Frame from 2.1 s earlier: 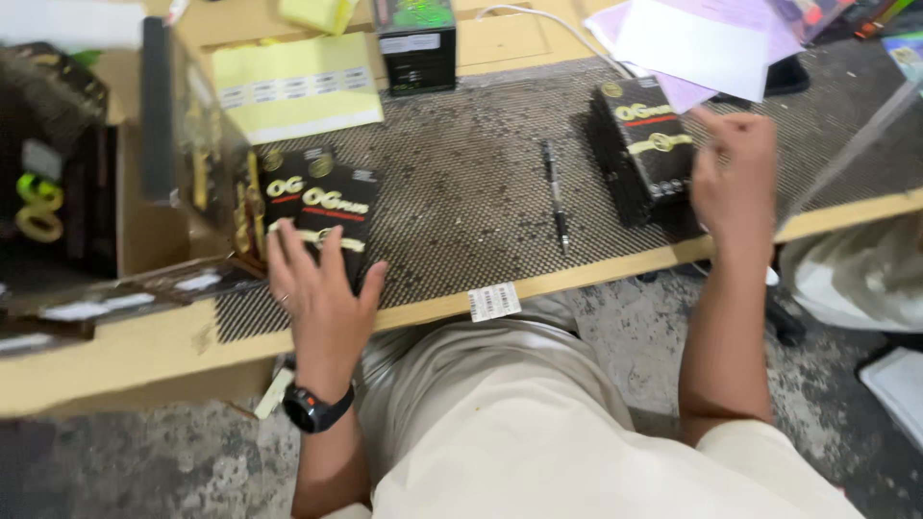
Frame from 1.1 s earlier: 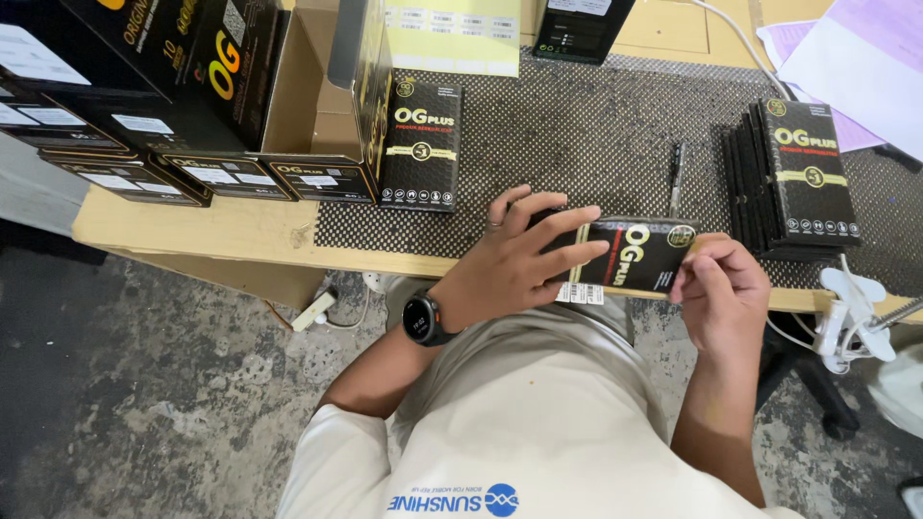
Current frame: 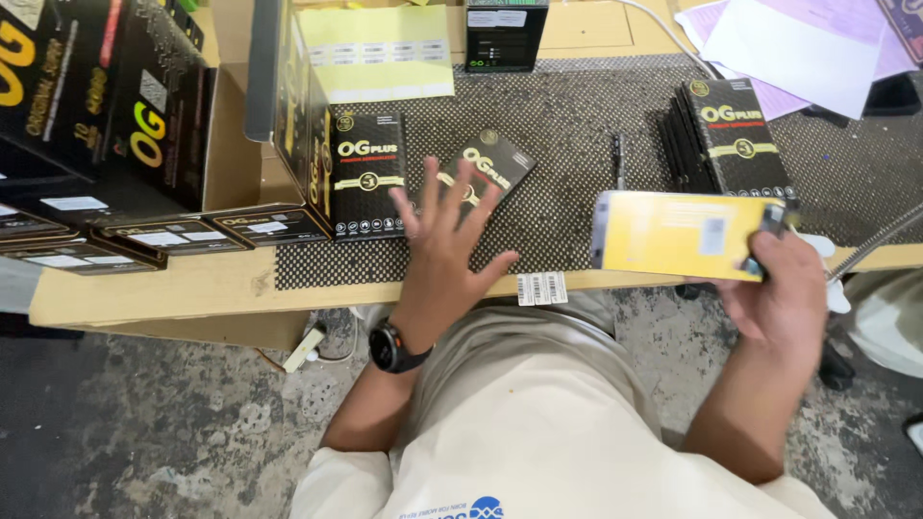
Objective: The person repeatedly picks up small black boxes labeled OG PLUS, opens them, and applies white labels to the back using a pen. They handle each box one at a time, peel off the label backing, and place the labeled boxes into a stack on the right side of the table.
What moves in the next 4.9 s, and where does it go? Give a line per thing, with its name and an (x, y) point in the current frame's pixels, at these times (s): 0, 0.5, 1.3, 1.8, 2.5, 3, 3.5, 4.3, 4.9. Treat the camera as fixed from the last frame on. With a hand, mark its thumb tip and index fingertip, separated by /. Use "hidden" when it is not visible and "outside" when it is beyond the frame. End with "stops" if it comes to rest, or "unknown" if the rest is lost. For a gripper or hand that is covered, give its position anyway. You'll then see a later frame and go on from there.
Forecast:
phone screen with yellow back: (692, 235) (600, 209) (538, 179) (519, 168) (536, 202) (535, 208) (536, 209) (544, 226) (534, 249)
clear printed OG PLUS film: hidden hidden (538, 179) (489, 264) (552, 273) (540, 274) (540, 268) (544, 228) (534, 249)
left hand: (519, 252)/(497, 188) (519, 245)/(536, 233) (503, 258)/(491, 228) (495, 249)/(478, 213) (488, 260)/(481, 214) (475, 246)/(479, 213) (473, 245)/(478, 214) (478, 259)/(485, 222) (460, 238)/(488, 228)
right hand: (756, 235)/(734, 244) (711, 186)/(640, 175) (583, 151)/(581, 166) (510, 332)/(506, 330) (637, 253)/(631, 249) (626, 260)/(622, 255) (625, 256)/(622, 250) (625, 231)/(632, 224) (616, 260)/(615, 250)

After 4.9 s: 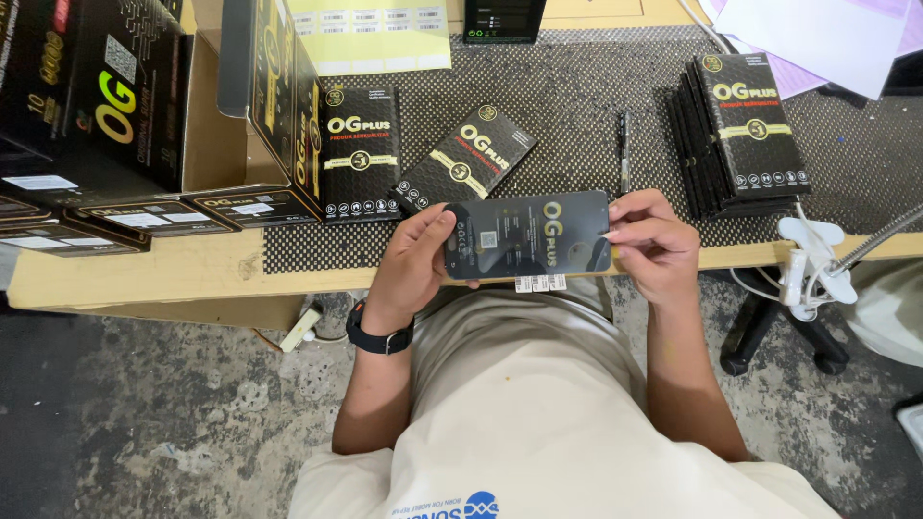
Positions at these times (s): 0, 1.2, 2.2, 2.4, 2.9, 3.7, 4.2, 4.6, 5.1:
phone screen with yellow back: (526, 235) (546, 249) (555, 244) (535, 215) (488, 151) (479, 152) (502, 162) stops
clear printed OG PLUS film: (526, 235) (546, 232) (558, 247) (535, 215) (488, 151) (479, 152) (502, 162) stops
left hand: (450, 223)/(479, 213) (478, 227)/(501, 231) (478, 233)/(501, 231) (471, 229)/(488, 217) (470, 227)/(459, 206) (469, 228)/(457, 202) (476, 234)/(467, 206) stops
right hand: (612, 248)/(612, 237) (634, 212)/(633, 217) (650, 260)/(654, 255) (658, 237)/(657, 237) (480, 270)/(456, 233) (545, 171)/(519, 169) (546, 166)/(521, 160) (530, 174)/(527, 163) (513, 219)/(540, 176)

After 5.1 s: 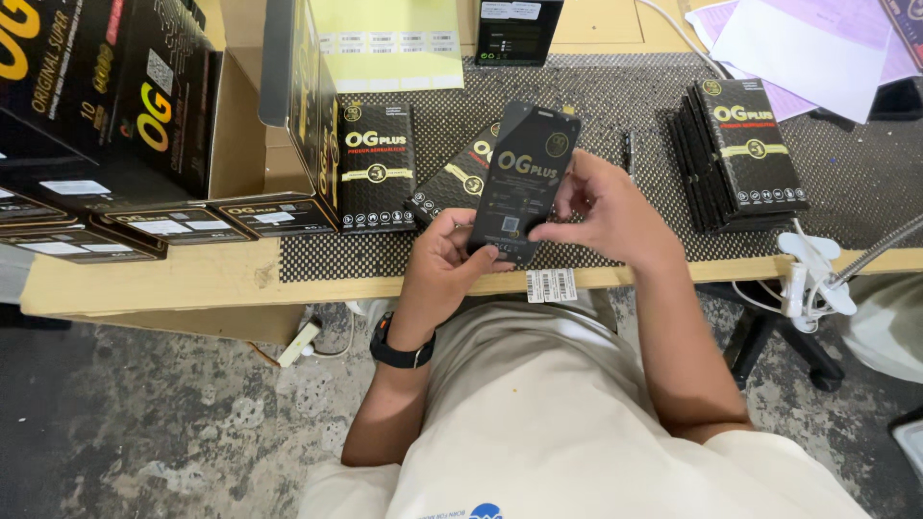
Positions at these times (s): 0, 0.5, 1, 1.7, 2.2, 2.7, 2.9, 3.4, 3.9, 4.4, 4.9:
phone screen with yellow back: (524, 182) (516, 181) (515, 179) (522, 191) (496, 163) (565, 221) (541, 215) (552, 223) (545, 218) (521, 203) (529, 209)
clear printed OG PLUS film: (524, 182) (516, 181) (515, 179) (522, 191) (496, 163) hidden hidden hidden hidden hidden hidden
white barcode label: (568, 284) (568, 284) (568, 284) (568, 284) (568, 284) (568, 284) (568, 284) (568, 284) (568, 284) (568, 284) (593, 270)
left hand: (496, 248)/(491, 220) (494, 245)/(485, 223) (496, 249)/(484, 231) (501, 254)/(489, 236) (492, 242)/(477, 221) (539, 273)/(517, 207) (528, 262)/(525, 229) (530, 269)/(530, 241) (525, 260)/(524, 236) (511, 247)/(517, 242) (514, 253)/(519, 254)
right hand: (529, 232)/(555, 191) (523, 181)/(525, 171) (560, 182)/(534, 178) (557, 146)/(549, 125) (555, 217)/(555, 167) (571, 245)/(561, 222) (582, 222)/(609, 168) (608, 198)/(603, 190) (564, 222)/(571, 220) (589, 304)/(584, 275) (628, 312)/(595, 292)

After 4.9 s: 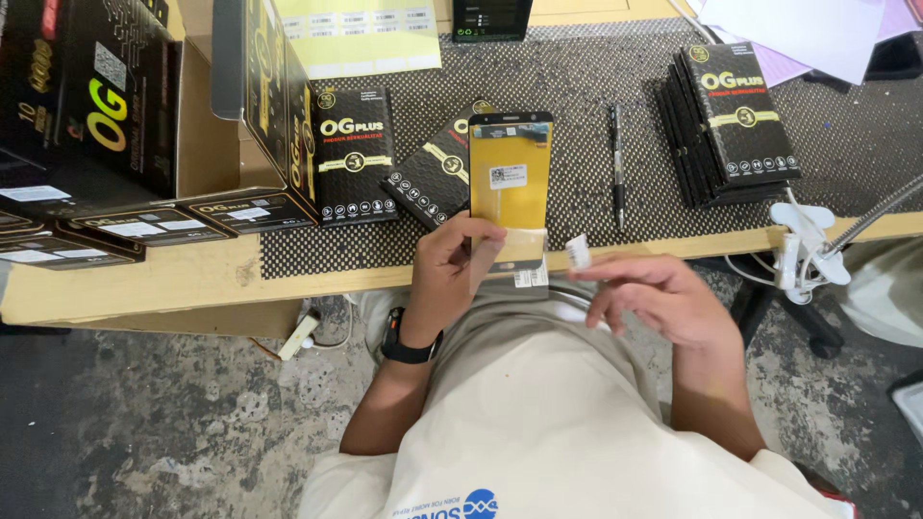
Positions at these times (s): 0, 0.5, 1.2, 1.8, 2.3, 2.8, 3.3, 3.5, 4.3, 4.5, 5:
black OG PLUS box: (441, 170) (441, 170) (441, 170) (441, 170) (441, 170) (441, 170) (493, 178) (528, 193) (575, 236) (579, 232) (576, 250)
phone screen with yellow back: (509, 192) (518, 197) (516, 198) (513, 194) (579, 171) (651, 181) (689, 185) (706, 187) (725, 197) (693, 218) (663, 267)
clear printed OG PLUS film: hidden hidden hidden hidden hidden (651, 181) (689, 185) (706, 187) (725, 197) (693, 218) hidden
white barcode label: (578, 252) (524, 213) (524, 210) (520, 202) hidden hidden hidden hidden hidden hidden hidden
left hand: (496, 238)/(501, 240) (500, 243)/(509, 250) (496, 242)/(507, 249) (498, 244)/(469, 180) (560, 221)/(562, 169) (634, 238)/(658, 202) (514, 228)/(496, 139) (519, 249)/(528, 134) (556, 283)/(584, 183) (575, 269)/(590, 174) (586, 282)/(576, 194)
right hand: (615, 294)/(582, 274) (522, 214)/(547, 220) (543, 192)/(597, 186) (573, 256)/(584, 236) (596, 236)/(663, 153) (677, 201)/(676, 189) (740, 203)/(742, 194) (762, 200)/(766, 190) (743, 227)/(750, 196) (689, 252)/(681, 208) (654, 343)/(655, 249)

